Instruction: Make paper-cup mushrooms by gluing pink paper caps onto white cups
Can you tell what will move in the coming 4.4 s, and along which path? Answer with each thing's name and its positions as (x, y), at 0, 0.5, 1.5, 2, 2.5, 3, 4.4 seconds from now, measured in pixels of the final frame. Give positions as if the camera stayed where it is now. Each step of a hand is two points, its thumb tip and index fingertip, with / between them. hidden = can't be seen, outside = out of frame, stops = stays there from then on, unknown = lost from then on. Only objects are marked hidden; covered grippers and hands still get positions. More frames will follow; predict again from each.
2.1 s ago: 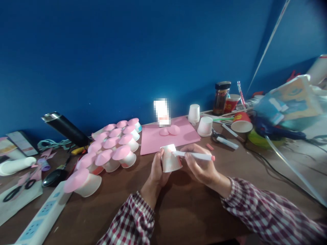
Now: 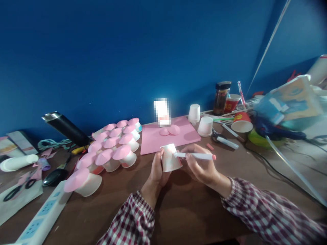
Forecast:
white paper cup: (171, 158) (170, 157) (163, 153) (168, 158) (172, 161) (176, 165) (175, 161)
white marker with pink end: (195, 156) (204, 138) (190, 148) (209, 150) (220, 152) (223, 153) (223, 153)
glue tube: (228, 142) (228, 142) (228, 142) (228, 142) (228, 142) (230, 136) (189, 150)
left hand: (164, 146)/(175, 150) (162, 146)/(170, 147) (154, 146)/(164, 147) (164, 148)/(168, 149) (170, 152)/(173, 150) (181, 162)/(177, 153) (182, 165)/(176, 154)
right hand: (186, 154)/(183, 156) (196, 136)/(193, 132) (192, 152)/(188, 140) (210, 151)/(208, 148) (222, 145)/(223, 142) (224, 137)/(223, 134) (190, 151)/(189, 151)

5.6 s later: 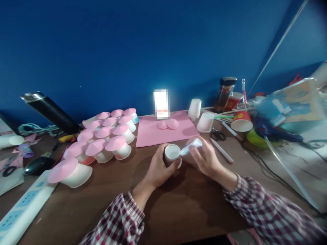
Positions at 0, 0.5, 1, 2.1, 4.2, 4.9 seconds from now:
glue tube: (191, 146) (194, 144) (191, 146) (193, 147) hidden (232, 145)
right hand: (190, 146)/(188, 148) (194, 139)/(195, 146) (191, 142)/(191, 147) (193, 143)/(192, 147) unknown

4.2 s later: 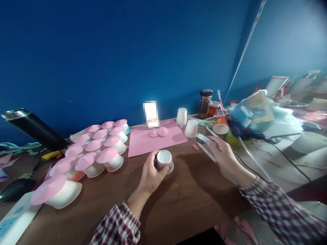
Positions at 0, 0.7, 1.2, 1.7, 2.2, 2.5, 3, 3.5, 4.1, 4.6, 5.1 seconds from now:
pink paper cap: (162, 131) (162, 131) (162, 131) (162, 131) (161, 130) (163, 130) (175, 150) (139, 160) (141, 147) (144, 148) (148, 151)
black-handled scissors: (201, 141) (201, 141) (201, 141) (201, 141) (201, 141) (201, 141) (201, 141) (202, 139) (210, 128) (172, 151) (173, 152)
left hand: (170, 163)/(162, 153) (169, 163)/(160, 153) (169, 164)/(160, 152) (170, 164)/(162, 152) (170, 165)/(161, 151) (171, 167)/(162, 151) (158, 160)/(153, 148) (135, 159)/(134, 155) (139, 147)/(136, 149) (142, 147)/(139, 147) (151, 149)/(148, 149)

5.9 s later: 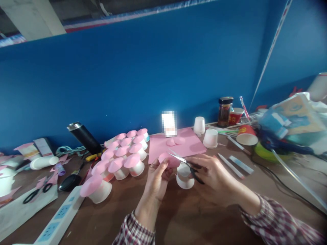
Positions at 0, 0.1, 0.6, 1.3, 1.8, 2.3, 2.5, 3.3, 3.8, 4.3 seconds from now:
black-handled scissors: (188, 165) (188, 165) (187, 164) (187, 164) (188, 165) (190, 164) (193, 160) (190, 162) stops
left hand: (168, 159)/(167, 158) (168, 159)/(167, 158) (168, 159)/(168, 159) (169, 159)/(169, 158) (169, 159)/(169, 158) (169, 159)/(167, 158) (166, 159)/(162, 158) (166, 159)/(165, 156) (164, 159)/(161, 155) (164, 159)/(162, 154)
right hand: (193, 174)/(181, 162) (193, 174)/(182, 162) (195, 172)/(183, 163) (194, 172)/(184, 162) (194, 171)/(183, 161) (196, 169)/(186, 162) (196, 165)/(189, 158) (195, 169)/(186, 161) (194, 172)/(185, 163) (195, 169)/(187, 161)

